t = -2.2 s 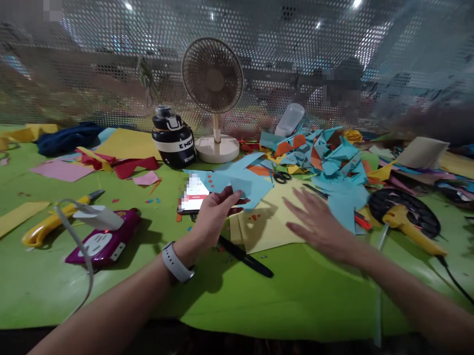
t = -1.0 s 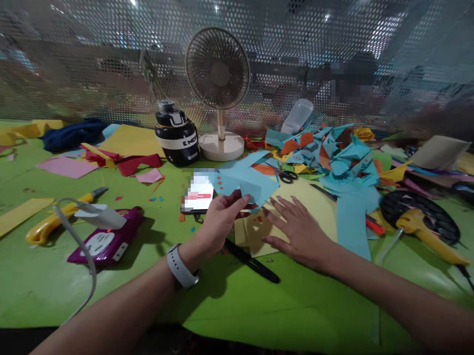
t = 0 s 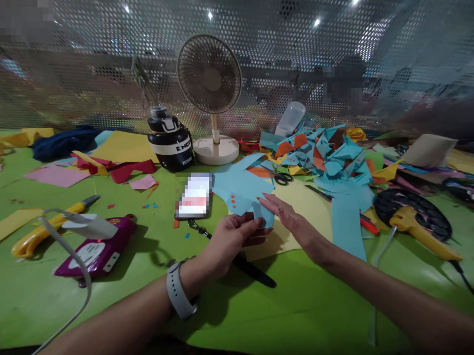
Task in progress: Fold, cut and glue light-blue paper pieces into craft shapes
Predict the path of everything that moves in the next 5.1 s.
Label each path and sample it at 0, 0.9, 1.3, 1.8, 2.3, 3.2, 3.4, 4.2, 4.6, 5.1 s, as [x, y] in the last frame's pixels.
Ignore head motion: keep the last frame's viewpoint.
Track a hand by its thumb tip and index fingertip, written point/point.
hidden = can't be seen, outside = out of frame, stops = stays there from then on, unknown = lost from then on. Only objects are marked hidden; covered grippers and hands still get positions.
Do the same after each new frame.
light-blue paper cutout with orange dots: [249, 208] [251, 208] [256, 212] [257, 212] [260, 216] [235, 195] [235, 194] [241, 196] [246, 200] [249, 203]
yellow hot glue gun: [412, 225] [412, 225] [412, 225] [412, 225] [412, 225] [412, 225] [410, 223] [357, 218] [309, 213] [307, 217]
left hand: [267, 220]/[266, 221] [272, 224]/[273, 226] [275, 231]/[277, 229] [277, 232]/[278, 230] [281, 238]/[280, 238] [251, 203]/[249, 201] [251, 203]/[249, 202] [258, 208]/[256, 209] [262, 212]/[260, 218] [266, 216]/[263, 220]
right hand: [278, 214]/[259, 201] [269, 223]/[258, 205] [274, 212]/[266, 212] [274, 213]/[267, 215] [271, 216]/[271, 222] [412, 216]/[403, 204] [416, 241]/[415, 231] unknown

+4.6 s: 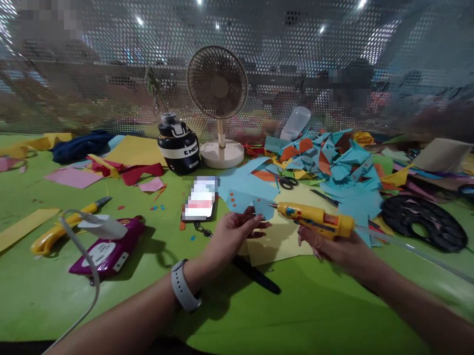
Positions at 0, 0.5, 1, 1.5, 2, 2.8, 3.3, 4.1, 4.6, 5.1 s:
left hand: [267, 217]/[265, 222] [270, 221]/[268, 224] [271, 222]/[268, 225] stops
right hand: [299, 231]/[296, 234] [294, 237]/[284, 225] [294, 239]/[283, 225] [293, 237]/[283, 227] [293, 238]/[283, 228] [294, 238]/[284, 229] [293, 238]/[283, 228] [294, 238]/[283, 229] [294, 239]/[285, 236] [294, 239]/[286, 232]

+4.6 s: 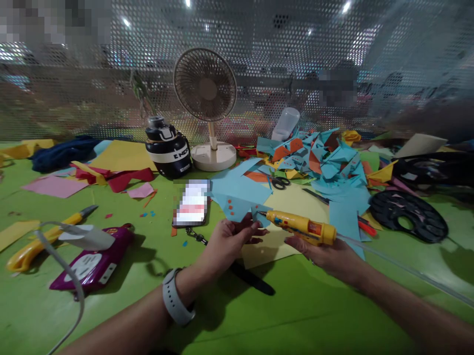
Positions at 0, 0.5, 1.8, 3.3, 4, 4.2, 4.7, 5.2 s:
light-blue paper cutout with orange dots: [248, 209] [248, 209] [236, 203] [229, 198] [230, 197] [230, 198] [231, 198] [235, 203]
yellow hot glue gun: [301, 226] [302, 226] [400, 220] [402, 225] stops
left hand: [264, 225]/[262, 227] [265, 226]/[263, 227] [253, 214]/[248, 212] [247, 208]/[240, 207] [245, 207]/[240, 206] [246, 209]/[240, 208] [246, 210]/[243, 209] [250, 212]/[245, 212]
right hand: [286, 239]/[277, 236] [286, 239]/[279, 233] [390, 227]/[403, 217] [379, 214]/[386, 210] [366, 197]/[356, 186] [284, 237]/[276, 211] [258, 249]/[255, 223] [285, 204]/[267, 204]

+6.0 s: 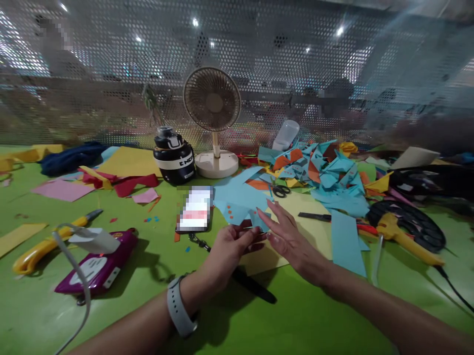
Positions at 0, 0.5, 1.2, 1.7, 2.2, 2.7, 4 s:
light-blue paper cutout with orange dots: [245, 215] [246, 216] [251, 218] [255, 219] [257, 222] [257, 223] [261, 223]
left hand: [265, 230]/[265, 227] [267, 230]/[268, 227] [271, 234]/[271, 233] [276, 239]/[276, 240] [276, 241]/[277, 239] [275, 241]/[275, 238] [275, 242]/[271, 239]
right hand: [266, 238]/[257, 212] [263, 247]/[255, 214] [271, 230]/[264, 212] [271, 230]/[270, 207] [271, 228]/[270, 204] [274, 226]/[272, 206] [287, 209]/[280, 212]

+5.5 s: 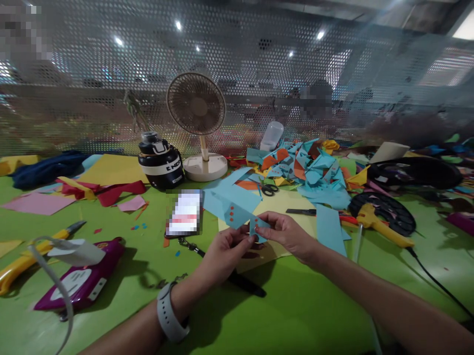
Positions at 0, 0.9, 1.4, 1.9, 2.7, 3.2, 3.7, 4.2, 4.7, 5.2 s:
light-blue paper cutout with orange dots: [248, 220] [243, 217] [226, 205] [223, 204] [225, 207] [228, 208] [226, 205] [223, 204] stops
left hand: [261, 237]/[261, 237] [257, 234]/[254, 231] [242, 218]/[237, 217] [239, 215]/[234, 213] [240, 219]/[236, 216] [243, 220]/[239, 219] [240, 217]/[236, 215] [239, 215]/[235, 213] [236, 214]/[232, 211] [235, 212]/[231, 211]
right hand: [255, 231]/[252, 226] [281, 198]/[275, 206] [359, 163]/[347, 181] [364, 196]/[363, 202] [359, 221]/[369, 208] unknown

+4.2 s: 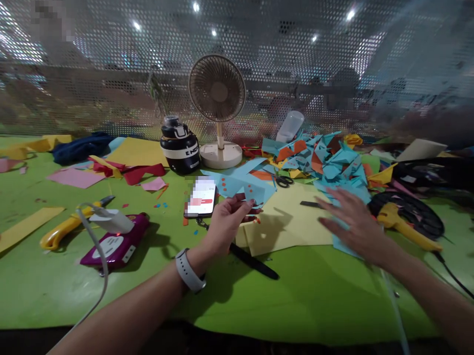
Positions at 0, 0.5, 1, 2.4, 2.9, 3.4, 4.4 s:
light-blue paper cutout with orange dots: [242, 189] [240, 187] [239, 188] [248, 196] [251, 198] stops
yellow hot glue gun: [397, 221] [397, 221] [397, 221] [397, 221] [393, 219] [414, 188] [305, 211]
left hand: [257, 201]/[253, 199] [254, 200]/[249, 197] [254, 198]/[249, 198] [262, 208]/[255, 206] [264, 209]/[259, 208] stops
right hand: [323, 220]/[315, 200] [254, 247]/[250, 220] [272, 216]/[261, 211] [384, 204]/[372, 194] [402, 231]/[397, 220] [405, 200]/[397, 199] [289, 225]/[282, 223]

